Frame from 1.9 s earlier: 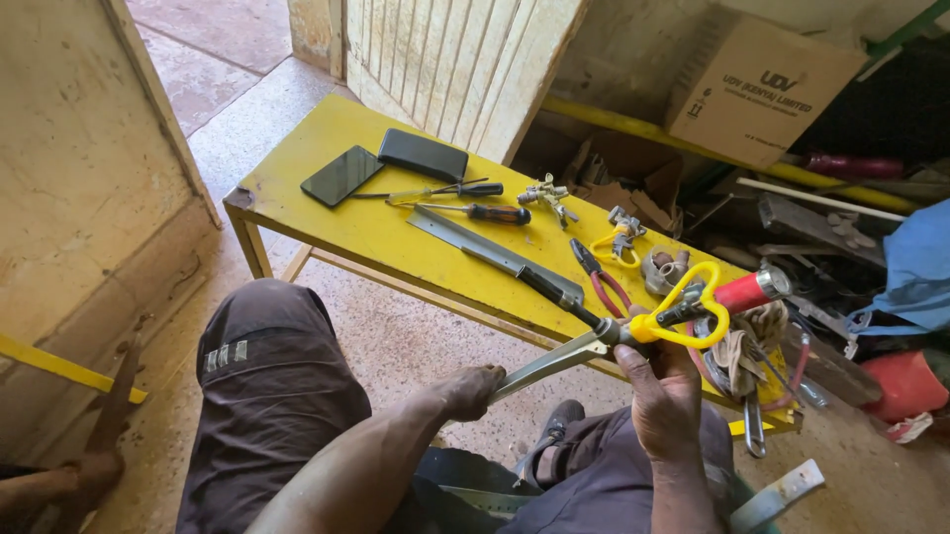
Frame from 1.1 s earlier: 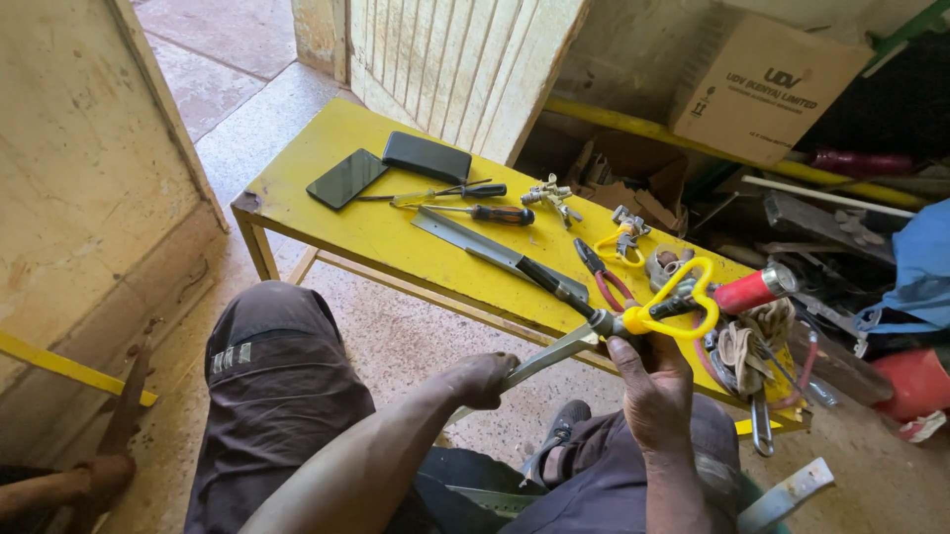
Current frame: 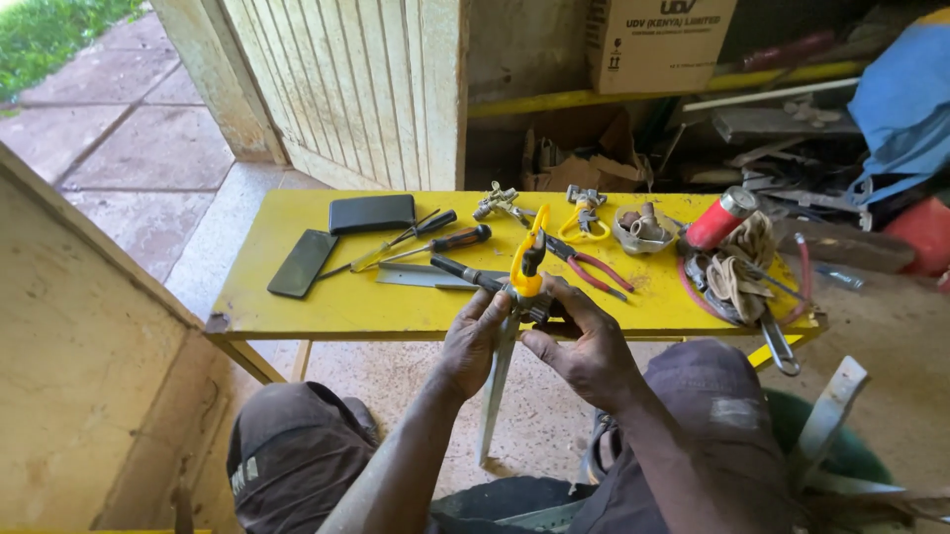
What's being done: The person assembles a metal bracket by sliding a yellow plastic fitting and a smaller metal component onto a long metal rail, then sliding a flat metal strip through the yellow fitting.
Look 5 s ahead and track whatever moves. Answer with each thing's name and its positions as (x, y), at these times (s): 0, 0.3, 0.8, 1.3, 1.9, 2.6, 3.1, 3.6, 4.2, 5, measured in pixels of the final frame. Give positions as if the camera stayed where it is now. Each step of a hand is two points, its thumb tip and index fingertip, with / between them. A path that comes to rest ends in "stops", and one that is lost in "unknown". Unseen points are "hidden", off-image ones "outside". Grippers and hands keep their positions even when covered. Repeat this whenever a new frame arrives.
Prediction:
yellow sprinkler fitting with black pipe: (525, 282) (531, 283) (533, 285) (535, 291) (534, 292) (540, 292) (534, 305) (536, 314) (539, 313) (557, 312)
narrow metal stake with two holes: (496, 383) (507, 384) (514, 386) (515, 390) (516, 390) (511, 389) (505, 387) (500, 390) (504, 387) (516, 397)
left hand: (509, 293)/(518, 269) (514, 295)/(522, 269) (512, 300)/(518, 271) (513, 300)/(525, 275) (514, 299)/(527, 274) (517, 299)/(534, 279) (510, 311)/(529, 293) (512, 310)/(528, 293) (513, 314)/(528, 304) (538, 337)/(532, 317)
right hand: (523, 335)/(533, 280) (546, 335)/(559, 284) (543, 334)/(556, 302) (554, 327)/(552, 315) (553, 326)/(548, 317) (558, 335)/(553, 305) (551, 354)/(539, 336) (495, 369)/(514, 364) (490, 367)/(511, 366) (525, 370)/(515, 368)

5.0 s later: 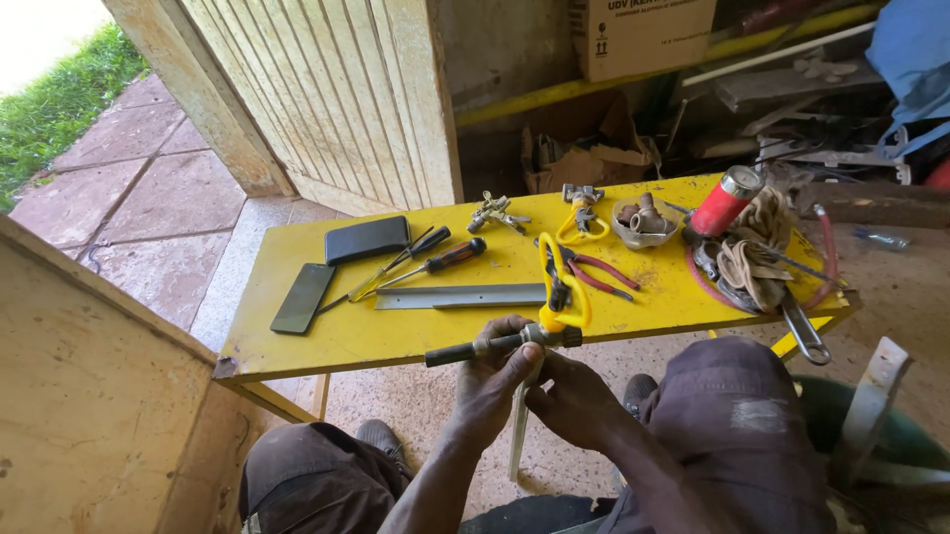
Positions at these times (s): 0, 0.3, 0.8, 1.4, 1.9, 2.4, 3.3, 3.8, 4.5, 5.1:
yellow sprinkler fitting with black pipe: (552, 320) (555, 321) (553, 320) (554, 321) (557, 339) (552, 336) (549, 333) (508, 304) (361, 318) (349, 312)
left hand: (534, 350)/(528, 328) (533, 350)/(530, 327) (531, 348)/(529, 326) (533, 349)/(531, 330) (544, 362)/(541, 344) (542, 358)/(538, 342) (539, 357)/(536, 339) (491, 331)/(494, 312) (358, 336)/(351, 339) (345, 325)/(345, 336)
right hand: (527, 385)/(519, 382) (531, 391)/(521, 381) (530, 392)/(520, 378) (529, 392)/(518, 381) (541, 408)/(529, 405) (540, 407)/(525, 399) (534, 404)/(521, 399) (524, 412)/(521, 409) (511, 419)/(513, 419) (512, 419)/(511, 417)

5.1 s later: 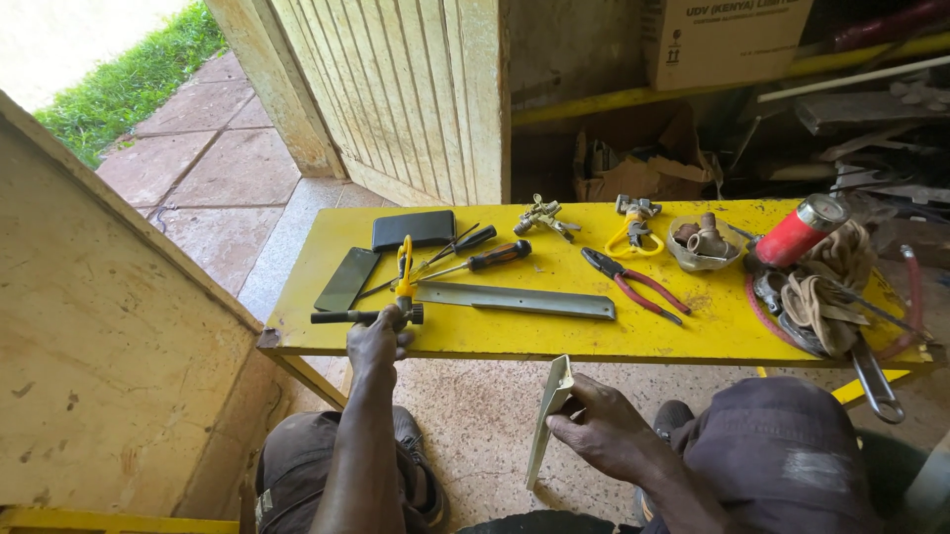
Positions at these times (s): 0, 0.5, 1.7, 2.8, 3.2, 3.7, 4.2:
long grey metal angle rail: (512, 300) (512, 300) (556, 331) (559, 355) (554, 357) (565, 355) (568, 353)
left hand: (393, 304)/(391, 315) (451, 311)/(439, 309) (534, 344)/(543, 317) (527, 375)/(555, 363) (523, 374)/(557, 366) (540, 383)/(565, 363) (541, 377)/(572, 357)
right hand: (549, 417)/(547, 416) (548, 416)/(549, 416) (546, 410)/(549, 410) (536, 410)/(534, 400) (529, 413)/(532, 402) (540, 405)/(544, 401) (544, 400)/(543, 379)

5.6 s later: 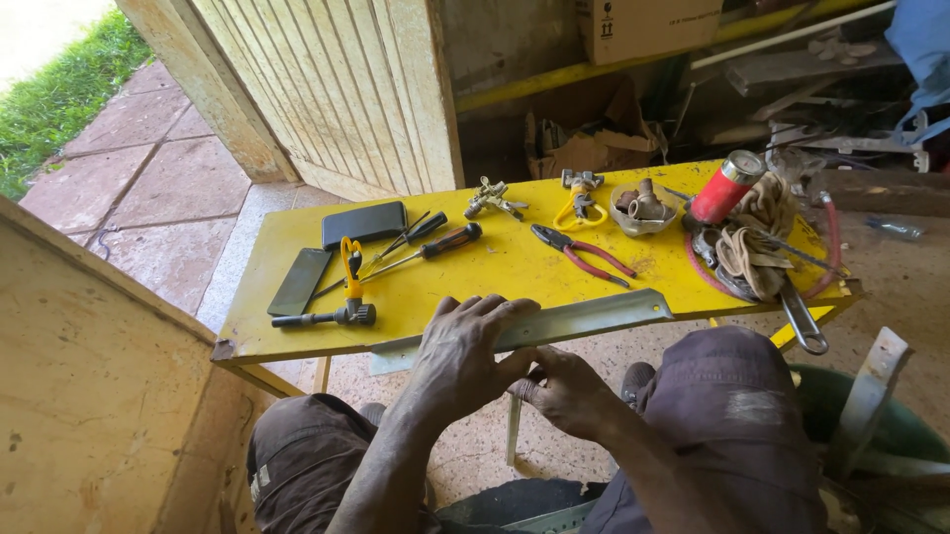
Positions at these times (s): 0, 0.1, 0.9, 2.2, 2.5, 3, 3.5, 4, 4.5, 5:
narrow metal stake with two holes: (515, 411) (514, 411) (520, 385) (505, 423) (504, 421) (502, 422) (500, 423) (509, 415) stops
long grey metal angle rail: (524, 329) (518, 330) (526, 336) (519, 351) stops
left hand: (541, 350)/(537, 311) (537, 350)/(539, 312) (535, 376)/(504, 389) (533, 382)/(528, 353) (530, 382)/(520, 338) (533, 378)/(531, 352) (529, 379)/(526, 352) (503, 376)/(510, 370) (511, 371)/(516, 344) (523, 374)/(525, 355)
right hand: (510, 389)/(510, 372) (510, 390)/(508, 371) (551, 349)/(551, 317) (559, 365)/(553, 332) (559, 366)/(554, 332) (561, 369)/(557, 334) (564, 365)/(557, 330) stops

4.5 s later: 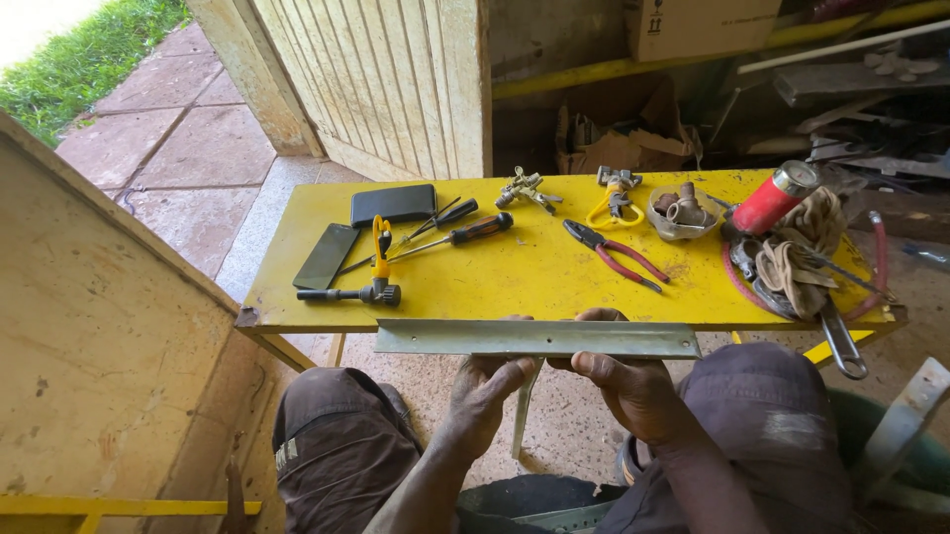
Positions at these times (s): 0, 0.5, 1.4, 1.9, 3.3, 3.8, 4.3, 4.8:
narrow metal stake with two holes: (524, 406) (522, 409) (522, 408) (521, 409) (519, 413) (522, 413) (505, 401) (479, 372)
long grey metal angle rail: (537, 338) (538, 339) (539, 338) (539, 338) (539, 341) (540, 337) (608, 296) (638, 290)
left hand: (530, 362)/(536, 336) (541, 367)/(544, 348) (534, 361)/(552, 347) (531, 365)/(545, 354) (544, 369)/(547, 350) (551, 374)/(542, 336) (527, 320)/(511, 311) (450, 295)/(442, 284)
right hand: (583, 356)/(577, 324) (584, 357)/(578, 324) (586, 354)/(578, 321) (587, 354)/(579, 321) (588, 356)/(581, 323) (592, 351)/(582, 321) (647, 308)/(644, 293) (673, 300)/(672, 285)

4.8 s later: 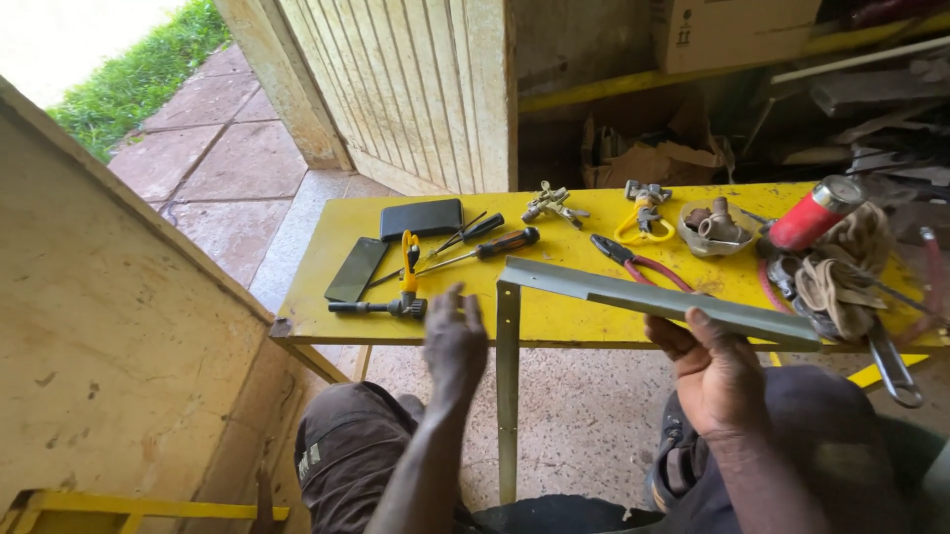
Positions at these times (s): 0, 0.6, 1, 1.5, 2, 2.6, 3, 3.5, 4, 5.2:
yellow sprinkler fitting with black pipe: (408, 282) (396, 279) (506, 283) (553, 302) (552, 296) (552, 298) (538, 309) (523, 338) (519, 332) (542, 349)
long grey metal angle rail: (656, 301) (645, 324) (623, 323) (623, 320) (627, 318) (629, 321) (628, 327) (611, 334) (613, 328) (610, 344)
left hand: (469, 304)/(460, 294) (402, 313)/(396, 303) (517, 329)/(506, 304) (560, 353)/(554, 319) (571, 353)/(552, 310) (562, 350)/(548, 316) (551, 338)/(546, 324) (547, 353)/(541, 334) (546, 343)/(548, 335) (574, 366)/(577, 359)
right hand: (692, 311)/(691, 296) (690, 306)/(667, 290) (662, 304)/(639, 291) (667, 302)/(643, 291) (656, 307)/(641, 293) (615, 326)/(608, 307) (594, 343)/(593, 319) (587, 345)/(585, 327) (604, 332)/(597, 312) (625, 321)/(602, 317)

